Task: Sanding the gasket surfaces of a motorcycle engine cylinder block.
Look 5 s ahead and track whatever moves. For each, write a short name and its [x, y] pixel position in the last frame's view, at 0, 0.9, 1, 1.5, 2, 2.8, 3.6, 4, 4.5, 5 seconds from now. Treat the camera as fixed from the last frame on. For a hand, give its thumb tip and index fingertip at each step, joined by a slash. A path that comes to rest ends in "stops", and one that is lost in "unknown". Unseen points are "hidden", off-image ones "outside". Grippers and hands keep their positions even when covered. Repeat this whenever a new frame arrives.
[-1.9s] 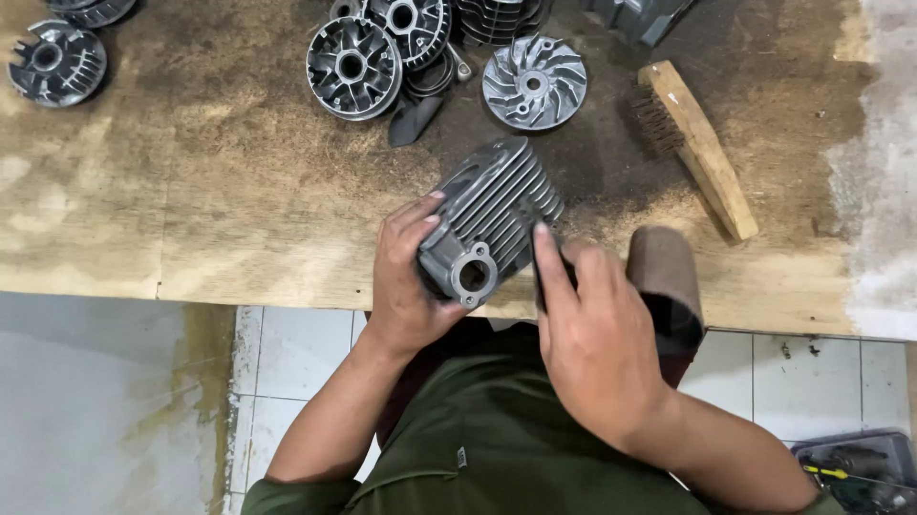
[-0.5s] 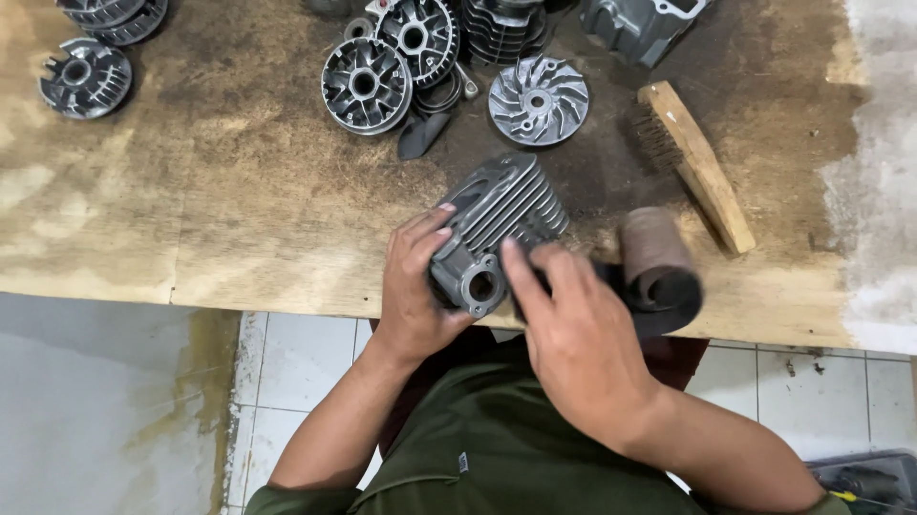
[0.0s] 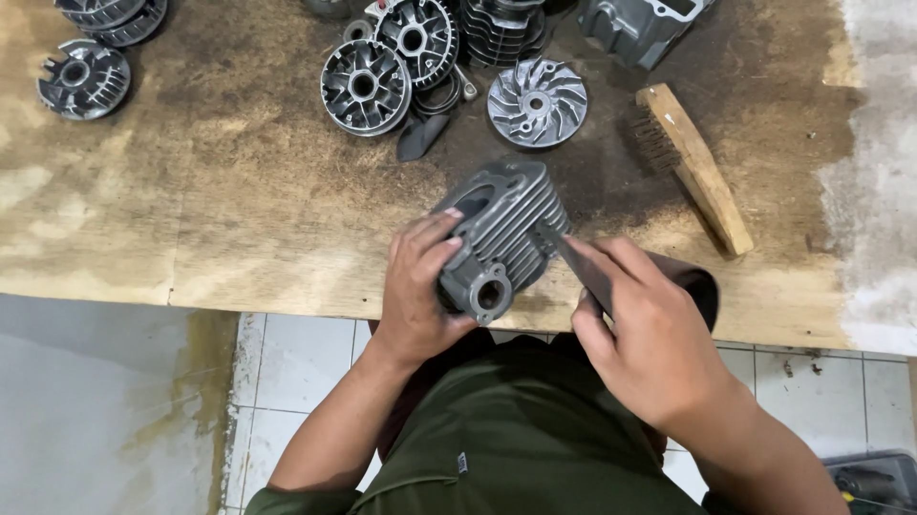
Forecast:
finned aluminium cylinder block: [500, 237] [500, 235] [498, 234] [500, 236] [503, 235] [497, 230] [475, 211] stops
curled roll of sandpaper: [662, 286] [633, 299] [659, 296] [655, 276] [656, 291] [628, 301] [676, 188] [658, 197] [677, 185] [666, 194]
left hand: [505, 288]/[462, 240] [500, 289]/[457, 233] [505, 290]/[457, 231] [499, 294]/[464, 238] [494, 290]/[463, 234] [499, 282]/[449, 221] [485, 276]/[419, 196] stops
right hand: [585, 310]/[564, 241] [546, 334]/[529, 255] [558, 317]/[548, 241] [552, 300]/[535, 227] [549, 304]/[543, 232] [527, 320]/[519, 262] [586, 267]/[558, 224] [584, 260]/[550, 210] stops

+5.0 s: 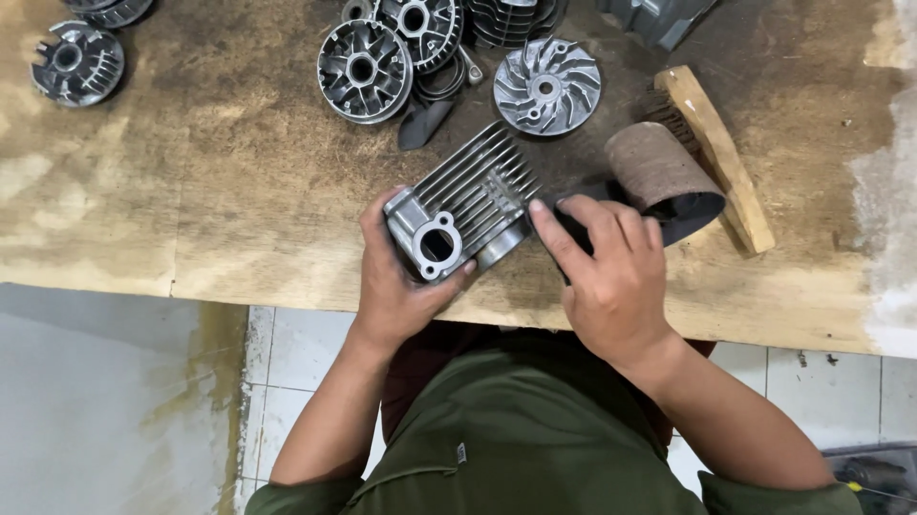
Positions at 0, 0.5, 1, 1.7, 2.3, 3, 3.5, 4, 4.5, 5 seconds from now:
finned aluminium cylinder block: [461, 200] [437, 198] [431, 187] stops
curled roll of sandpaper: [656, 186] [687, 164] [662, 147] [660, 188] [719, 152] [670, 70] [692, 142] [681, 222] [675, 225] [663, 259]
left hand: [471, 269]/[400, 188] [419, 215]/[380, 118] [388, 154]/[395, 107] stops
right hand: [573, 249]/[536, 201] [595, 239]/[564, 203] [536, 218]/[510, 172] [552, 197]/[486, 142] [557, 231]/[498, 158] [558, 150]/[486, 139] [565, 223]/[496, 183] [540, 273]/[504, 192] [527, 264]/[499, 180] [513, 291]/[496, 210]

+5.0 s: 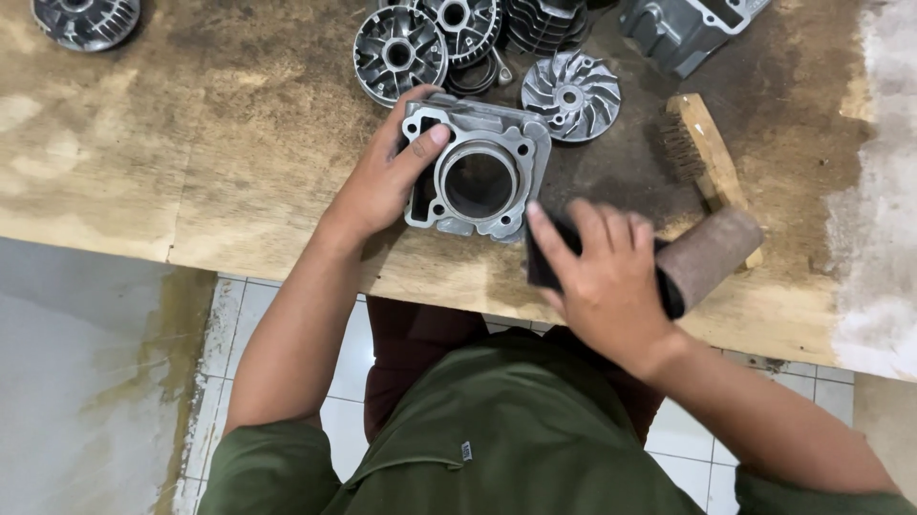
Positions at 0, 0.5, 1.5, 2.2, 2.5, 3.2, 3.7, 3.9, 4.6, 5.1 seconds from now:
finned aluminium cylinder block: [476, 167] [475, 164] [476, 173] [483, 175] [481, 172] [487, 167] [486, 168] [487, 163] [487, 182] [496, 179]
curled roll of sandpaper: [691, 260] [705, 255] [709, 154] [728, 144] [722, 92] [666, 14] [728, 100] [722, 115] [720, 138] [747, 86]
left hand: [445, 131]/[439, 86] [450, 128]/[444, 92] [421, 140]/[426, 127] [431, 142]/[436, 132] [432, 134]/[420, 121] [437, 132]/[432, 127] [425, 134]/[426, 116] [424, 135]/[427, 116] [470, 185]/[423, 160] [498, 228]/[407, 145]
right hand: [533, 284]/[535, 201] [557, 287]/[544, 230] [548, 248]/[528, 159] [553, 235]/[539, 144] [564, 225]/[528, 128] [580, 148]/[514, 107] [594, 184]/[556, 123] [584, 190]/[556, 124] [569, 221]/[552, 133] [561, 210]/[546, 119]

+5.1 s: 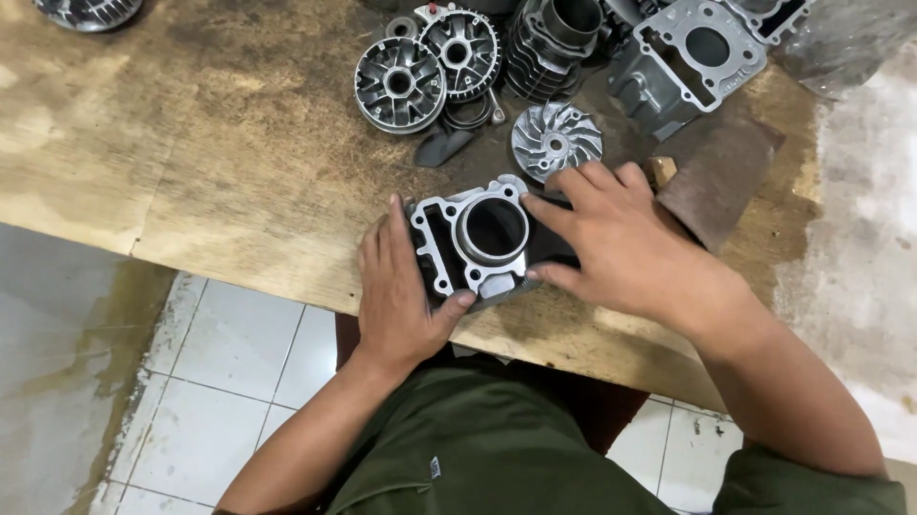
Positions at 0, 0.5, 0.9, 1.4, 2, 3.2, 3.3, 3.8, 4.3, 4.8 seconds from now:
finned aluminium cylinder block: [476, 243] [471, 243] [475, 246] [479, 245] [489, 243] [494, 240] [493, 241] [501, 242] [507, 241] [509, 240]
curled roll of sandpaper: [702, 189] [681, 226] [689, 238] [699, 267] [686, 300] [693, 303] [698, 294] [696, 282] [709, 319] [698, 343]
left hand: [475, 291]/[394, 201] [473, 292]/[399, 204] [495, 311]/[411, 210] [503, 312]/[418, 209] [488, 312]/[432, 207] [498, 327]/[441, 206] [489, 324]/[441, 208] [493, 321]/[452, 216] [492, 316]/[447, 216] [501, 317]/[449, 220]
right hand: [534, 274]/[526, 188] [525, 278]/[524, 204] [537, 297]/[532, 222] [585, 289]/[543, 231] [562, 306]/[551, 241] [567, 289]/[565, 221] [567, 285]/[568, 217] [583, 286]/[568, 225] [570, 303]/[565, 243] [554, 315]/[557, 254]

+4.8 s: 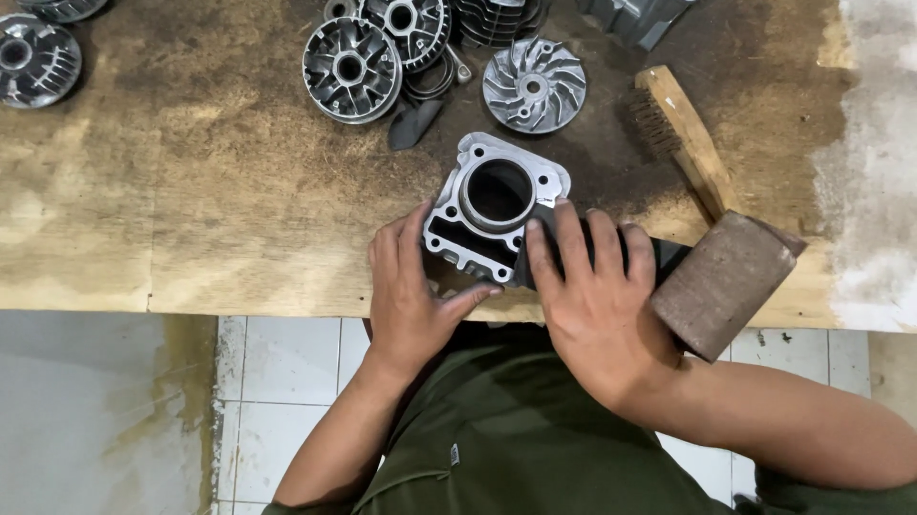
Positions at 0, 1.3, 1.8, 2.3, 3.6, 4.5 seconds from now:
finned aluminium cylinder block: [493, 210] [493, 213] [491, 213] [490, 214] [513, 215] [506, 248]
curled roll of sandpaper: [712, 285] [694, 220] [676, 223] [703, 222] [760, 194] [689, 145]
left hand: [502, 292]/[423, 204] [498, 294]/[424, 204] [497, 293]/[424, 206] [499, 296]/[422, 205] [541, 281]/[460, 167] [507, 289]/[437, 180]
right hand: [552, 282]/[541, 216] [584, 294]/[527, 242] [573, 294]/[518, 249] [595, 280]/[545, 232] [642, 259]/[603, 189] [627, 235]/[554, 208]

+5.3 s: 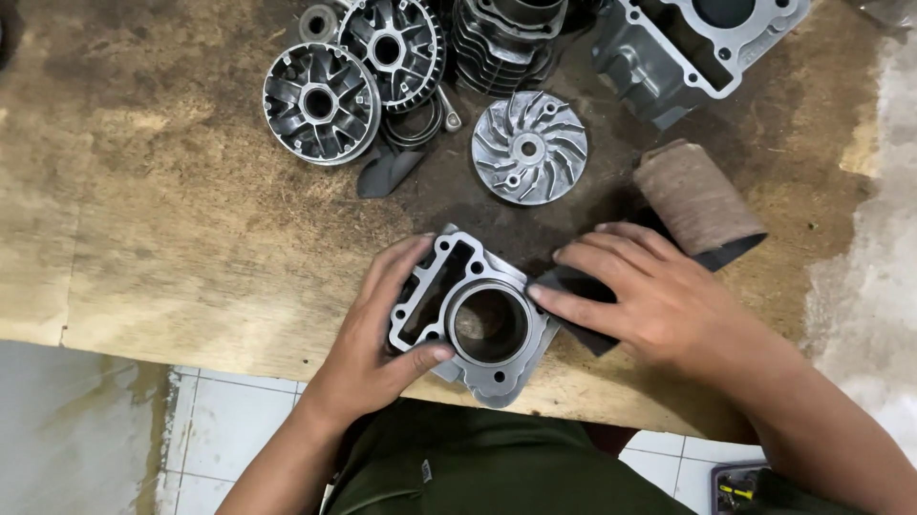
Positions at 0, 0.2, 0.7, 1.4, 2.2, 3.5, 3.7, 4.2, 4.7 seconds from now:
curled roll of sandpaper: [688, 215] [692, 207] [644, 159] [630, 150] [646, 170] [726, 278] [726, 280] [719, 316] [665, 298]
left hand: [459, 352]/[432, 242] [445, 332]/[430, 251] [441, 322]/[432, 245] stops
right hand: [595, 304]/[541, 289] [618, 286]/[546, 262] [573, 265]/[506, 257] [560, 264]/[509, 250] [612, 278]/[536, 274] [607, 354]/[571, 309] [598, 350]/[568, 299] [588, 361]/[564, 323] [558, 363]/[532, 359]

